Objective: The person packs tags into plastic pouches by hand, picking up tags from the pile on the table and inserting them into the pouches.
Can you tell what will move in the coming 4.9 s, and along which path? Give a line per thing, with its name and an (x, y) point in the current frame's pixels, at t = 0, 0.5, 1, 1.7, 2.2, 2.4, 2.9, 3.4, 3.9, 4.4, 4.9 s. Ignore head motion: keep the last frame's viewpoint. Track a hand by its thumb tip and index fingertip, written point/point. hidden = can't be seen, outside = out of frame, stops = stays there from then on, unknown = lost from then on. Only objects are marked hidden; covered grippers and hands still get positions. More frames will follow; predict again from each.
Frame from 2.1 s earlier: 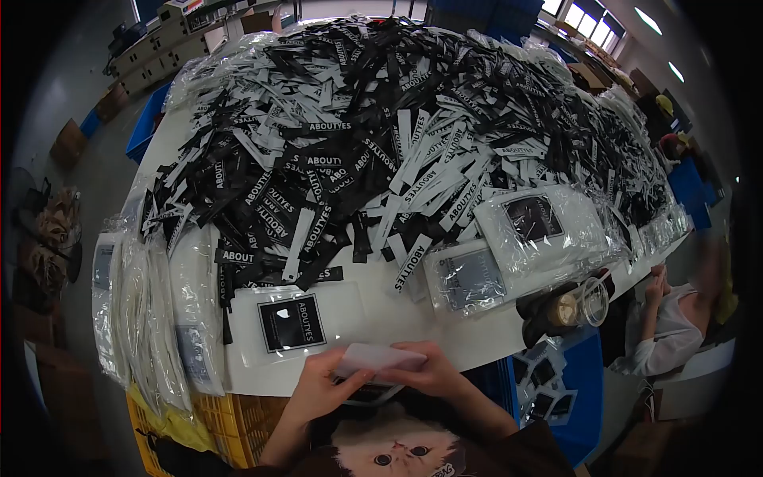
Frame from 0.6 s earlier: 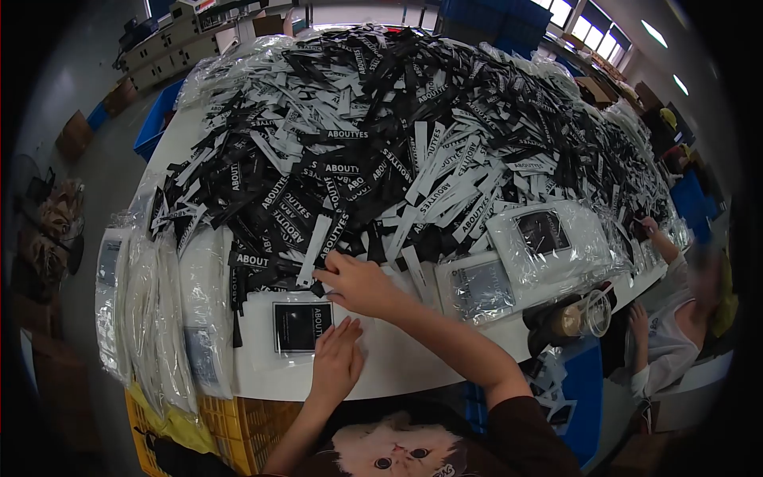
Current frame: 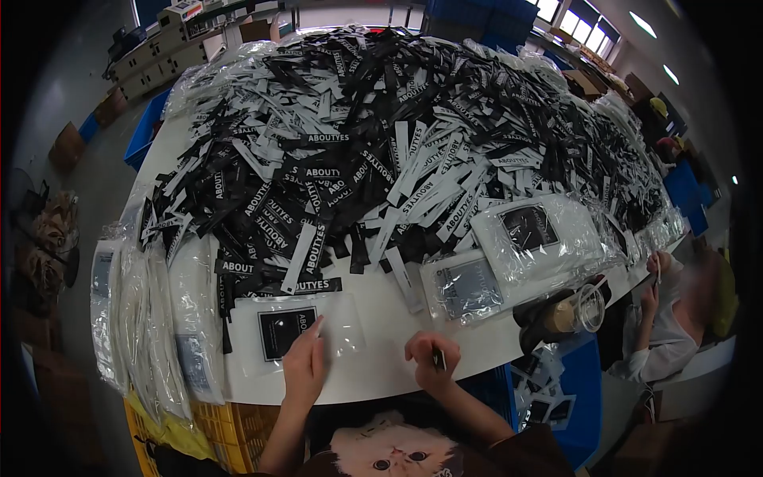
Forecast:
clear pouch with black label: (303, 330) (341, 354) (336, 348) (347, 383) (361, 376) (362, 377) (356, 393) (365, 390) (378, 382) hidden hidden
black and white tag pair: (438, 357) (402, 350) (375, 372) (416, 371) (434, 347) (403, 358) (378, 388) hidden hidden hidden hidden
left hand: (328, 348)/(328, 329) (383, 385)/(379, 356) (357, 374)/(345, 364) (394, 416)/(379, 370) (391, 391)/(364, 335) (394, 391)/(363, 335) (355, 374)/(352, 373) (360, 376)/(355, 367) (364, 367)/(367, 362) (352, 357)/(343, 330) (350, 354)/(339, 328)
right hand: (417, 341)/(418, 350) (393, 349)/(397, 361) (364, 377)/(363, 346) (386, 385)/(392, 375) (438, 339)/(421, 321) (392, 352)/(372, 339) (393, 386)/(386, 380) (381, 386)/(377, 382) (382, 370)/(382, 369) (482, 373)/(481, 337) (385, 276)/(377, 262)

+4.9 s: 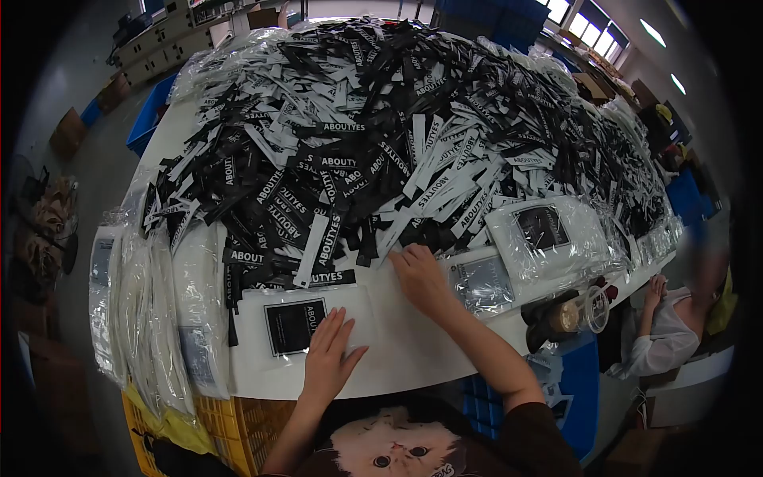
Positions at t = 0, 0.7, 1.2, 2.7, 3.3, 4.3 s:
clear pouch with black label: (306, 326) (308, 331) (312, 328) (332, 399) (333, 350) (356, 374)
black and white tag pair: hidden (401, 258) (454, 341) (375, 416) (370, 384) (448, 328)
left hand: (362, 348)/(352, 322) (350, 350)/(348, 328) (349, 355)/(349, 322) (348, 408)/(353, 398) (360, 381)/(353, 367) (400, 380)/(377, 328)
right hand: (399, 269)/(392, 256) (409, 263)/(403, 256) (425, 326)/(421, 323) (368, 416)/(364, 398) (377, 392)/(362, 356) (444, 322)/(434, 311)

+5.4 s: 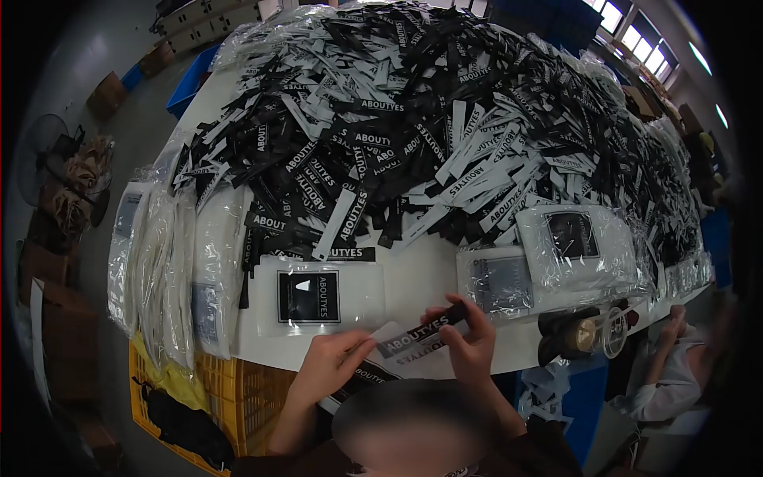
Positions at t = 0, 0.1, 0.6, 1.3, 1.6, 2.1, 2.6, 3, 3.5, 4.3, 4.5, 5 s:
clear pouch with black label: (379, 370) (379, 370) (383, 382) (405, 366) (511, 389) hidden hidden hidden hidden hidden hidden hidden
clear pouch with black label: (320, 296) (320, 296) (320, 296) (320, 296) (320, 296) (320, 296) (320, 296) (319, 299) (334, 318) (341, 324) (350, 324) (371, 347)
black and white tag pair: (422, 336) (409, 345) (395, 376) hidden hidden hidden hidden hidden hidden hidden hidden hidden
black and white tag pair: hidden hidden hidden hidden hidden (390, 210) (444, 279) (451, 315) (442, 341) (383, 346) (399, 337) (444, 337)
left hand: (372, 345)/(372, 339) (375, 344)/(375, 338) (393, 372)/(385, 366) (389, 341)/(398, 339) (382, 336)/(378, 317) (371, 331)/(362, 304) (347, 315)/(351, 299) (358, 322)/(357, 300) (356, 342)/(359, 318) (376, 350)/(373, 339) (374, 354)/(369, 345) (404, 371)/(382, 315)
right hand: (445, 324)/(439, 303) (438, 326)/(431, 308) (403, 372)/(408, 371) (418, 345)/(418, 342) (518, 396)/(513, 376) (407, 221)/(387, 204) (422, 273)/(433, 280) (456, 289)/(459, 294) (419, 326)/(420, 333) (386, 356)/(378, 319) (397, 342)/(395, 308) (420, 335)/(423, 325)

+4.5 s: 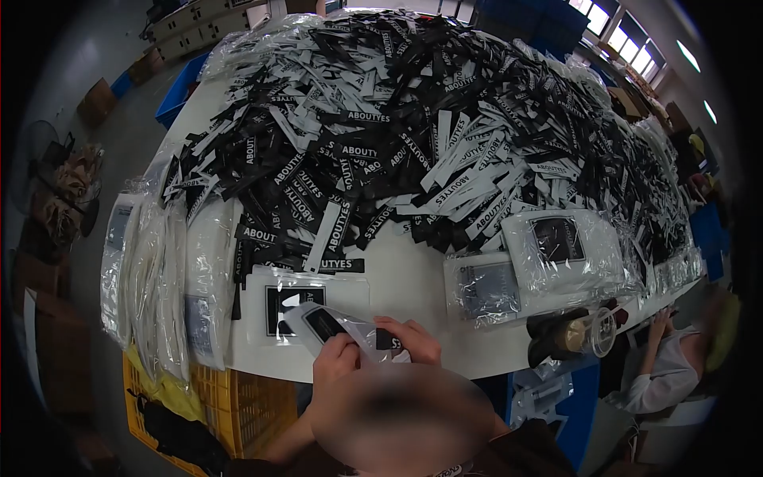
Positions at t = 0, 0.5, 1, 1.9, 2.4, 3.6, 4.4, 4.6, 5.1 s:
clear pouch with black label: (341, 333) (363, 355) (359, 359) (372, 375) (380, 363) hidden hidden hidden hidden
black and white tag pair: (390, 345) (433, 343) (421, 349) hidden hidden hidden hidden hidden hidden
black and white tag pair: (329, 231) (329, 231) (329, 231) (329, 231) (329, 231) (325, 237) (468, 326) (481, 323) (471, 316)
left hand: (366, 362)/(360, 353) (396, 377)/(372, 324) (407, 379)/(382, 324) (376, 367)/(375, 361) (381, 363)/(382, 355) (355, 347)/(343, 316) (355, 345)/(343, 315) unknown
right hand: (388, 349)/(385, 317) (410, 342)/(412, 332) (419, 339)/(405, 328) (403, 376)/(396, 370) (392, 367)/(398, 366) (343, 241)/(317, 231) (469, 304)/(461, 334) (490, 325)/(479, 345) (441, 315)/(448, 307)

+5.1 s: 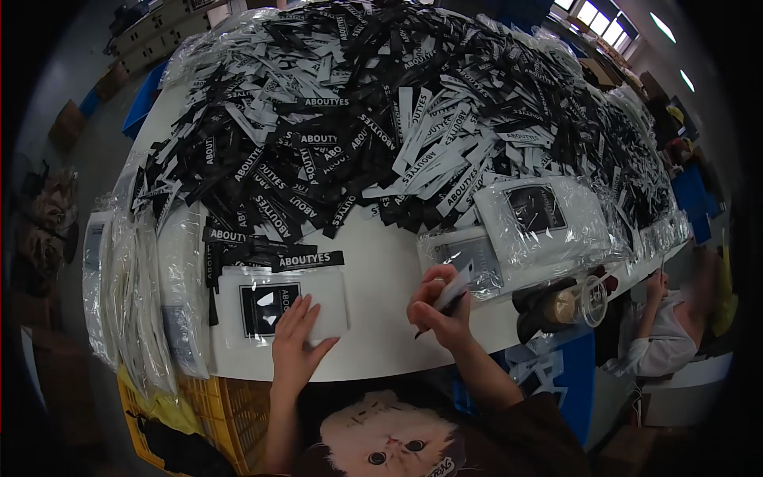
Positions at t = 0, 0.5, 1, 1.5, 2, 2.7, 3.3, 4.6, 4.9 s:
clear pouch with black label: (284, 308) (283, 312) (276, 329) (314, 349) (313, 344) (336, 359) (349, 365) (401, 352) hidden
black and white tag pair: (448, 297) (431, 337) (413, 333) (349, 373) (364, 356) (423, 314) (380, 347) hidden hidden
left hand: (332, 338)/(314, 306) (330, 338)/(310, 305) (294, 354)/(289, 331) (336, 368)/(332, 358) (349, 368)/(338, 359) (371, 371)/(335, 311) (341, 350)/(338, 345) (369, 353)/(371, 345) (335, 332)/(327, 310)
right hand: (417, 299)/(423, 290) (403, 323)/(401, 319) (386, 330)/(386, 332) (344, 381)/(341, 367) (364, 357)/(356, 328) (417, 312)/(413, 293) (392, 334)/(381, 318) (415, 340)/(414, 336) (478, 361)/(469, 336)

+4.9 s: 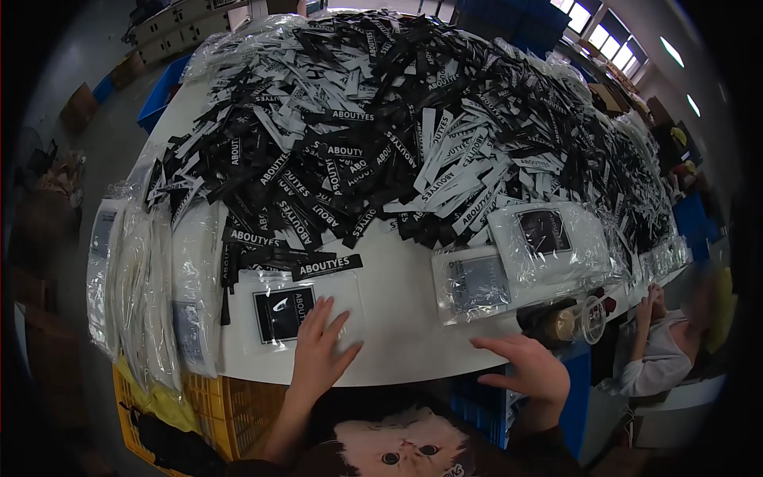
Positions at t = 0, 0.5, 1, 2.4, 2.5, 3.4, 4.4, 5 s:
clear pouch with black label: (297, 312) (300, 313) (301, 312) (328, 339) (331, 332) (330, 392) (372, 380) (369, 392)
black and white tag pair: (327, 266) (328, 249) hidden (361, 379) (370, 365) (423, 367) (416, 351) (381, 387)
bunch of white tags: (429, 203) (429, 203) (409, 212) (399, 270) stops
left hand: (352, 338)/(346, 316) (341, 337)/(341, 321) (339, 334)/(341, 319) (357, 376)/(350, 359) (343, 368)/(342, 361) (393, 412)/(378, 371) (360, 360)/(354, 350) (368, 375)/(361, 371)
right hand: (487, 370)/(480, 346) (329, 268)/(325, 264) (416, 219)/(413, 202) (359, 375)/(363, 366) (352, 378)/(351, 364) (390, 392)/(384, 376) (410, 344)/(395, 322) (388, 372)/(385, 377)

